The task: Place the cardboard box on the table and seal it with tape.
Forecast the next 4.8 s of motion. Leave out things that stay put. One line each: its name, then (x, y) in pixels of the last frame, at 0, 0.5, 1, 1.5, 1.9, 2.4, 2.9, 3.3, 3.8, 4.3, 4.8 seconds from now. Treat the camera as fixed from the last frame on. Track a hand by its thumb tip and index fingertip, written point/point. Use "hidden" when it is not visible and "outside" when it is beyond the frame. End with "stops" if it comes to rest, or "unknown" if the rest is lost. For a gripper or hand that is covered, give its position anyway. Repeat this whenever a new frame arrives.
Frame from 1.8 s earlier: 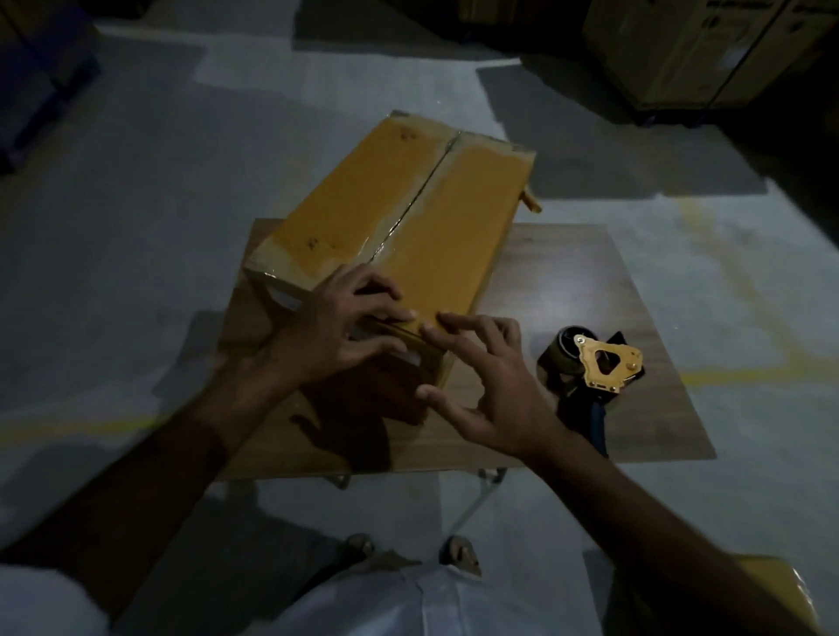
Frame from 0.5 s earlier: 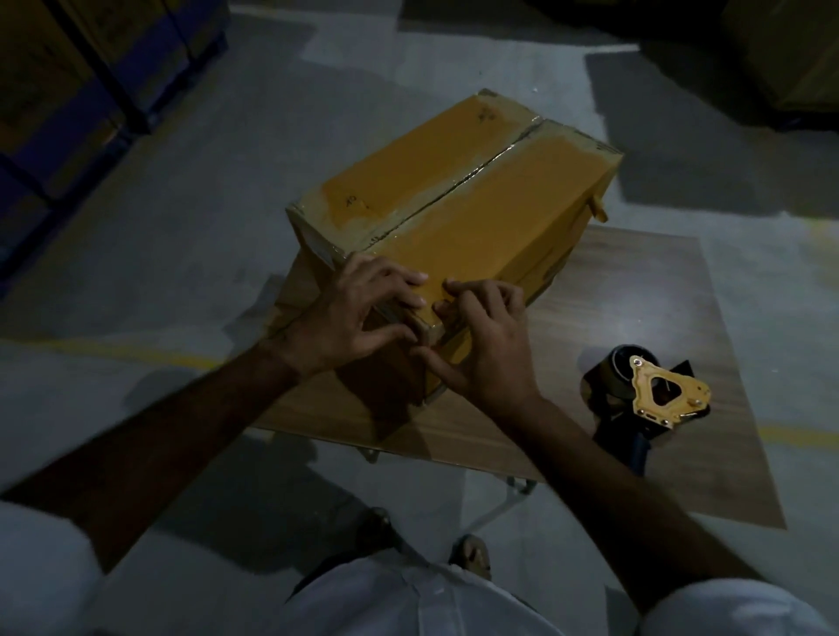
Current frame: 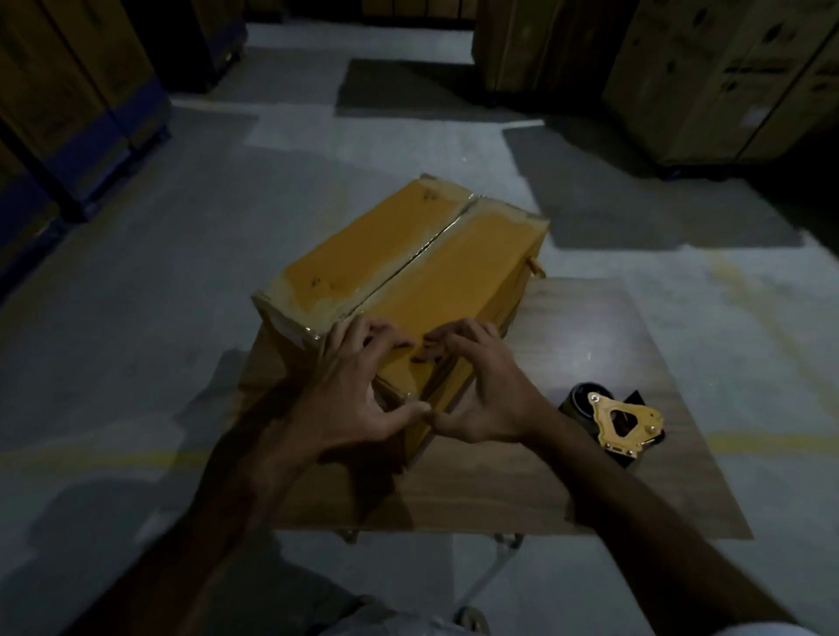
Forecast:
orange-brown cardboard box: (404, 288) (401, 302) (403, 311) (389, 285) (399, 282) (405, 347) (460, 348) (488, 344) (418, 361) (420, 369) (416, 377)
yellow and black tape dispenser: (616, 426) (616, 426) (616, 426) (616, 426) (616, 426) (616, 426) (617, 426) (616, 406) (605, 225) (544, 214) (530, 225)
left hand: (426, 405)/(414, 339) (352, 409)/(367, 345) (415, 371)/(419, 307) (357, 343)/(395, 315) (431, 382)/(462, 343) (579, 379)/(574, 351) (626, 415)/(633, 393) (666, 382)/(656, 375) (513, 272)/(486, 224) (503, 252)/(493, 231) (479, 262)/(485, 257)
right hand: (423, 413)/(424, 358) (369, 389)/(397, 355) (445, 341)/(485, 316) (425, 371)/(484, 341) (455, 405)/(490, 334) (574, 422)/(567, 350) (602, 459)/(637, 461) (607, 440)/(608, 443) (588, 260)/(599, 267) (531, 244)/(541, 253) (521, 251)/(534, 265)

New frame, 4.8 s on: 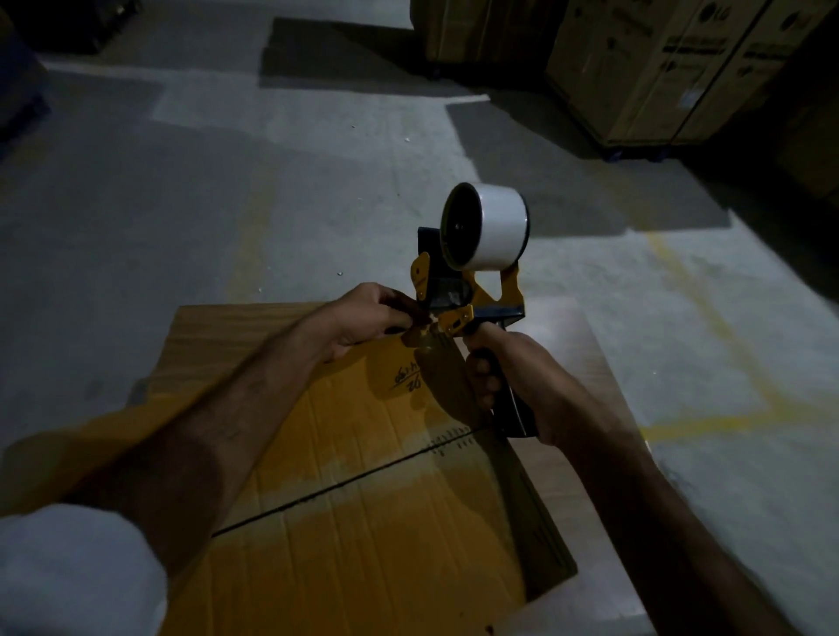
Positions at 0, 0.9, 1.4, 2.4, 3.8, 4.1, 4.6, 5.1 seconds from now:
orange-brown cardboard box: (334, 492) (335, 503) (316, 506) (301, 518) (237, 509) (252, 532) (254, 561) (244, 557)
yellow and black tape dispenser: (472, 282) (473, 302) (473, 302) (528, 393) (517, 416) (551, 458) (576, 529) (565, 597)
left hand: (412, 324)/(419, 315) (415, 331)/(424, 334) (421, 341)/(427, 352) (425, 349)/(457, 341) (465, 582)/(470, 427) (461, 545)/(476, 398) (463, 532)/(500, 445) (457, 533)/(491, 458)
right hand: (459, 333)/(477, 357) (460, 359)/(470, 380) (460, 362)/(468, 382) (511, 475)/(519, 502) (522, 502)/(520, 516) (555, 552)/(570, 582) outside outside

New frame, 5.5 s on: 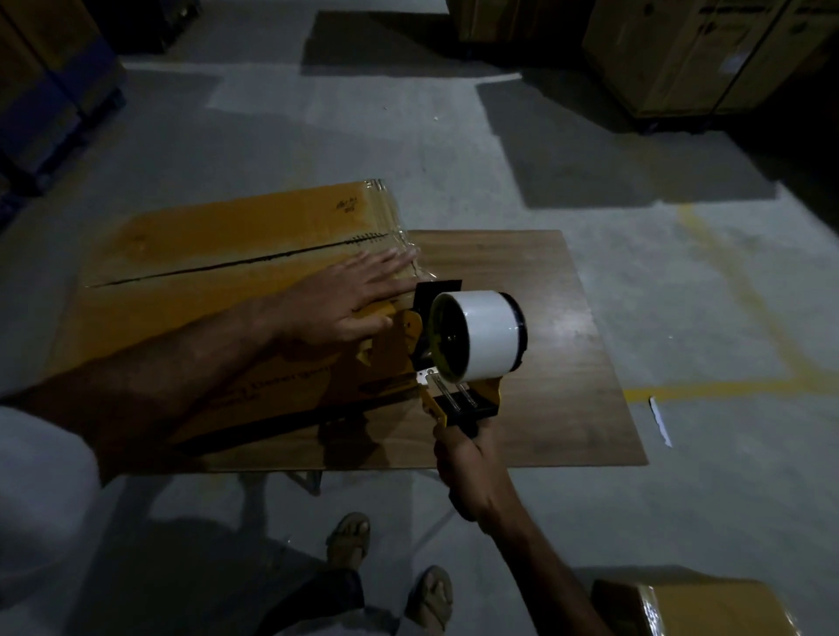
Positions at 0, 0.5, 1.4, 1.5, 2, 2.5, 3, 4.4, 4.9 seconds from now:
orange-brown cardboard box: (236, 295) (249, 290) (253, 262) (246, 261) (247, 265) (252, 262) (235, 265) (261, 241) (265, 245)
yellow and black tape dispenser: (465, 361) (452, 417) (540, 363) stops
left hand: (394, 317)/(422, 272) (390, 332)/(418, 261) (333, 331)/(388, 279) (367, 332)/(386, 279) (364, 352)/(366, 282) (359, 345)/(365, 280) (270, 376)/(285, 333) (236, 307)/(251, 288) (277, 322)/(262, 293)
right hand: (434, 431)/(446, 442) (441, 480)/(442, 488) (446, 312)/(469, 289) (396, 305)/(408, 268) (375, 338)/(384, 283) (365, 345)/(380, 288) (274, 365)/(297, 342) (290, 303)/(296, 289) (310, 309)/(325, 283)

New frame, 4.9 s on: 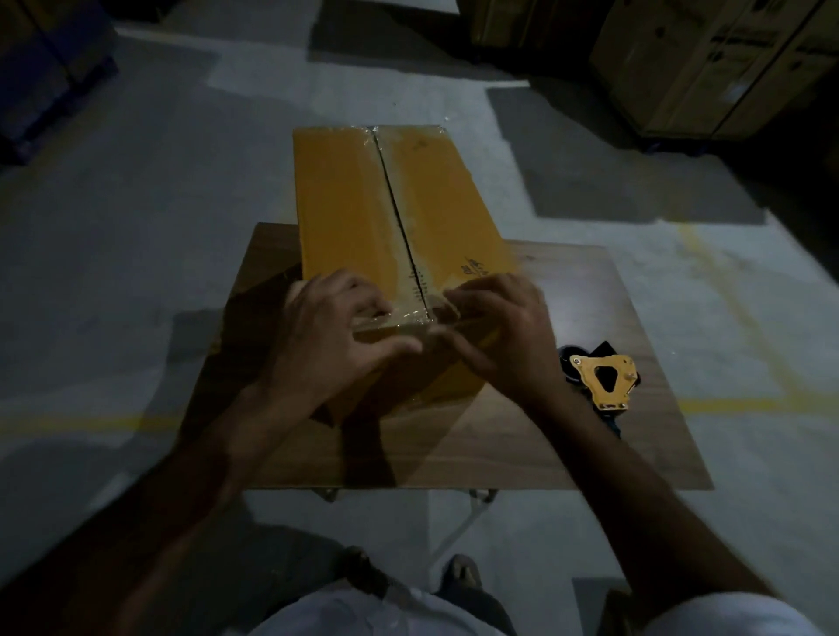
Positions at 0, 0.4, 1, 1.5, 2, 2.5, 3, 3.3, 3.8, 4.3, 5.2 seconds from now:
orange-brown cardboard box: (397, 256) (407, 247) (412, 240) (426, 238) (429, 234) (423, 236) (418, 240) (410, 241) (394, 232) (386, 232) (382, 230)
left hand: (414, 341)/(388, 307) (427, 345)/(411, 309) (457, 346)/(440, 306) (505, 335)/(488, 293) (508, 329)/(500, 286) (478, 331)/(472, 292) (431, 333)/(421, 298) (403, 348)/(404, 299) (365, 346)/(358, 295) (276, 359)/(322, 298) (328, 348)/(323, 306)
right hand: (441, 327)/(452, 299) (454, 316)/(467, 306) (479, 340)/(490, 295) (511, 328)/(513, 292) (520, 317)/(518, 289) (498, 316)/(505, 291) (460, 317)/(468, 295) (444, 340)/(456, 302) (390, 326)/(405, 296) (320, 326)/(351, 308) (341, 351)/(350, 310)

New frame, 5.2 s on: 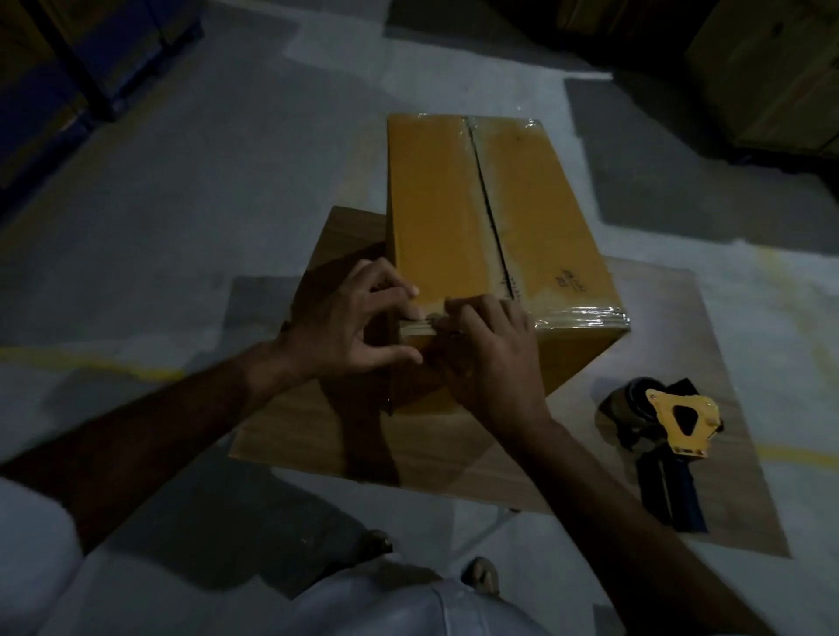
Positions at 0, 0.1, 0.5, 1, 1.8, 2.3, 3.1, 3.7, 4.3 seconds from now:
orange-brown cardboard box: (492, 243) (492, 243) (495, 248) (499, 245) (471, 255) (469, 249) (472, 247) (467, 240) (503, 284)
left hand: (421, 358)/(419, 313) (427, 356)/(421, 311) (445, 359)/(440, 302) (485, 353)/(501, 300) (471, 366)/(492, 334) (460, 354)/(466, 334) (496, 386)/(461, 328) (424, 325)/(382, 240) (551, 447)/(581, 373)
right hand: (429, 360)/(444, 320) (440, 368)/(449, 321) (479, 368)/(501, 313) (535, 355)/(561, 314) (517, 369)/(511, 338) (485, 372)/(484, 330) (484, 367)/(482, 333) (469, 376)/(485, 325) (609, 336)/(629, 305)

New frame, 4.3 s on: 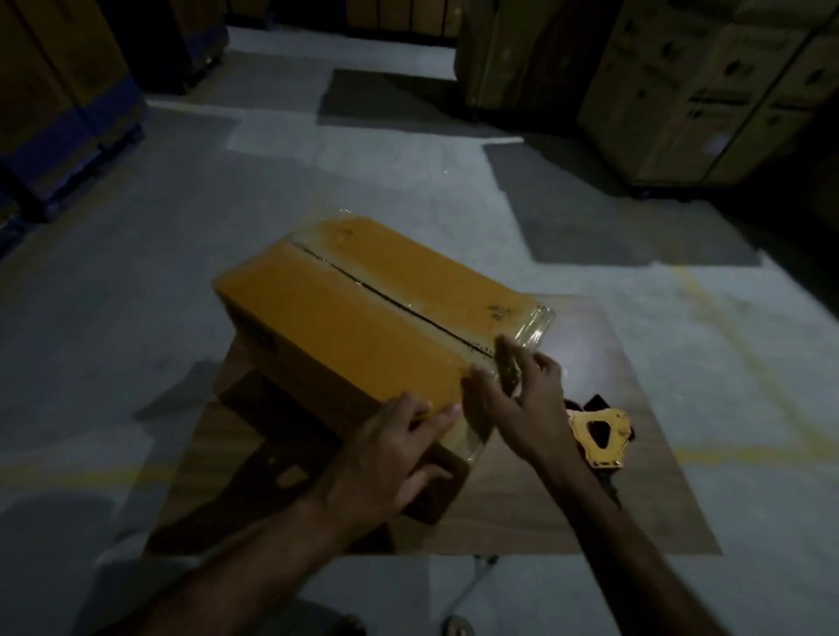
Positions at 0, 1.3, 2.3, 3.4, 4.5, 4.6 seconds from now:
orange-brown cardboard box: (380, 334) (418, 329) (312, 352) outside outside outside
left hand: (442, 481)/(456, 405) (386, 316)/(387, 306) (356, 319)/(362, 250) outside outside outside
right hand: (477, 368)/(498, 337) (429, 340)/(449, 313) (387, 356)/(476, 349) outside outside outside

